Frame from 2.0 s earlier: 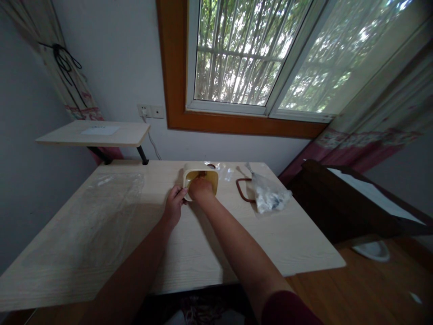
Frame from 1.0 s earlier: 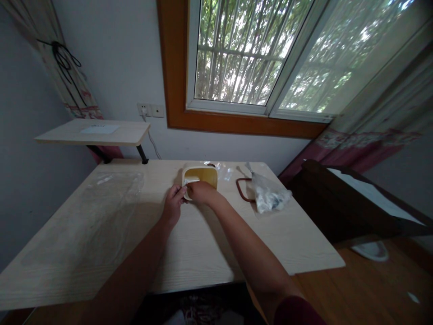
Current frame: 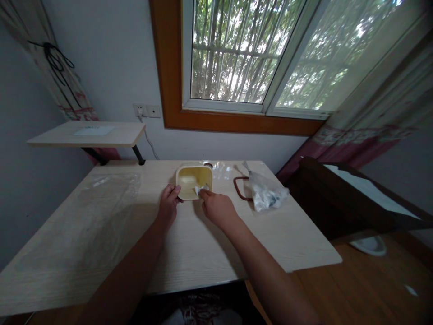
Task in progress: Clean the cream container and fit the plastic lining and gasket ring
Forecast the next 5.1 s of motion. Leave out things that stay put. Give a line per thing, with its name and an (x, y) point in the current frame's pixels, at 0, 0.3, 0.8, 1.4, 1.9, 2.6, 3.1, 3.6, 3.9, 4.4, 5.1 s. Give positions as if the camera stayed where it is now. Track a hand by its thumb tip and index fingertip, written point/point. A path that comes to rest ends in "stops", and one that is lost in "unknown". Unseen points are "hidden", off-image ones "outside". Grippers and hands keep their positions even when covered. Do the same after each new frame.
crumpled white tissue: (201, 189) (192, 191) (196, 191) (197, 188) (198, 185) (202, 186) (201, 188) (193, 190) (185, 193) (200, 188) (192, 191)
left hand: (180, 187)/(177, 194) (180, 187)/(177, 194) (179, 187)/(176, 194) (176, 185)/(176, 191) (181, 186)/(184, 184) (176, 184)/(172, 185) (178, 185)/(175, 191) (181, 187)/(178, 193) stops
right hand: (206, 202)/(200, 193) (195, 206)/(189, 193) (201, 207)/(194, 193) (200, 202)/(195, 191) (205, 193)/(197, 187) (206, 190)/(202, 188) (206, 197)/(201, 193) (195, 205)/(190, 192) (191, 208)/(183, 194) (203, 204)/(197, 193) (197, 208)/(191, 193)

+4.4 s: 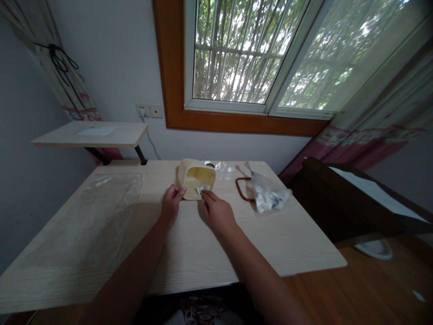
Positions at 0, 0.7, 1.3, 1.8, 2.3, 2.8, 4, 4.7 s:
crumpled white tissue: (202, 189) (194, 191) (191, 192) (195, 192) (193, 192) (196, 192) (202, 192) (200, 191)
right hand: (205, 205)/(199, 193) (199, 209)/(194, 193) (196, 212)/(191, 194) (199, 210)/(194, 193) (197, 211)/(192, 194) (201, 209)/(196, 194) stops

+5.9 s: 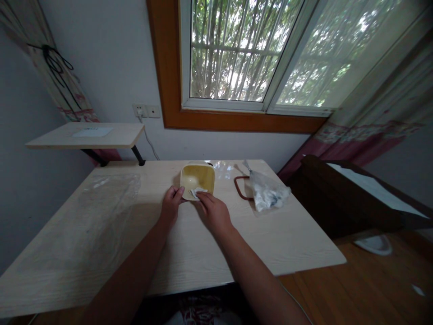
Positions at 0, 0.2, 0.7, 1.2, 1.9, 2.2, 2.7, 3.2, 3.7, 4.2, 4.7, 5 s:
left hand: (183, 188)/(181, 194) (182, 188)/(180, 192) (182, 188)/(181, 194) (187, 190)/(184, 195) (185, 189)/(183, 195) (186, 190)/(184, 195) (187, 190)/(185, 195) (185, 190)/(183, 197) (189, 192)/(185, 199) stops

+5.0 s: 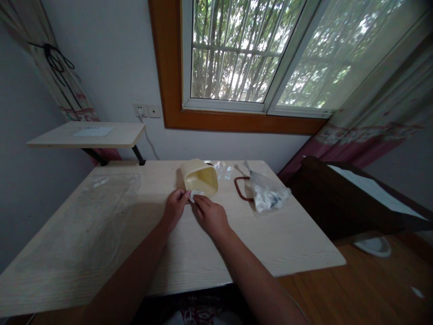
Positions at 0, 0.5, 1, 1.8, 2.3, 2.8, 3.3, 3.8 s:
crumpled white tissue: (195, 194) (196, 193) (199, 192) (200, 192) (195, 194) (204, 189) (195, 193) (192, 196)
left hand: (190, 192)/(187, 198) (190, 192)/(189, 199) (189, 190)/(193, 197) (178, 186)/(177, 192) (189, 191)/(187, 198) stops
right hand: (197, 207)/(192, 198) (199, 206)/(195, 196) (201, 204)/(196, 195) (205, 204)/(198, 195) (196, 209)/(191, 196) (200, 201)/(201, 192) (195, 205)/(192, 194) (195, 208)/(189, 197)

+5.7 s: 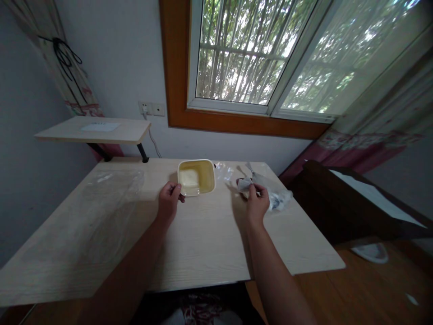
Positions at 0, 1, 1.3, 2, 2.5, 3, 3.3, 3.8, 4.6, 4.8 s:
cream plastic container: (196, 178) (196, 178) (196, 178) (192, 175) (190, 177) stops
left hand: (180, 185)/(179, 190) (179, 186)/(178, 191) (180, 186)/(178, 191) (175, 180)/(173, 188) (173, 178)/(170, 186) (168, 178)/(167, 178) (170, 179)/(172, 175) (168, 179)/(174, 177) (162, 187)/(160, 181) (152, 195)/(144, 188)
right hand: (253, 185)/(252, 185) (246, 189)/(245, 185) (239, 192)/(237, 189) (231, 196)/(224, 189) (225, 200)/(216, 192) (222, 201)/(213, 190) (209, 205)/(209, 183) (208, 207)/(206, 186) (221, 195)/(217, 187) (222, 194)/(217, 187)

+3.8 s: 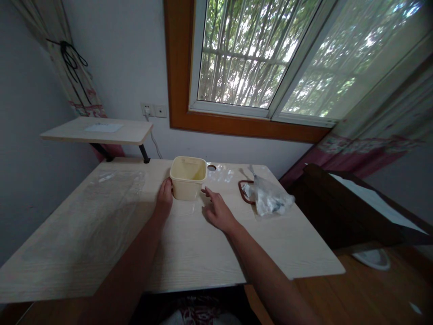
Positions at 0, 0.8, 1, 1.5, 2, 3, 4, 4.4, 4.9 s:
clear plastic liner bag: (97, 214) (97, 214) (97, 214) (97, 214) (101, 212) (139, 210) (147, 174) (154, 174) (148, 180)
left hand: (169, 180)/(175, 178) (162, 188)/(161, 182) (153, 195)/(145, 189) (141, 197)/(141, 191) (139, 194)/(139, 194) (141, 203)/(144, 203) (154, 163)/(151, 164) (182, 186)/(181, 186) (178, 183)/(177, 184)
right hand: (207, 209)/(206, 188) (221, 197)/(217, 189) (222, 196)/(217, 189) (221, 197)/(216, 190) (221, 198)/(215, 192) (214, 203)/(208, 200) (214, 201)/(209, 201) (216, 201)/(211, 200) (223, 187)/(220, 180)

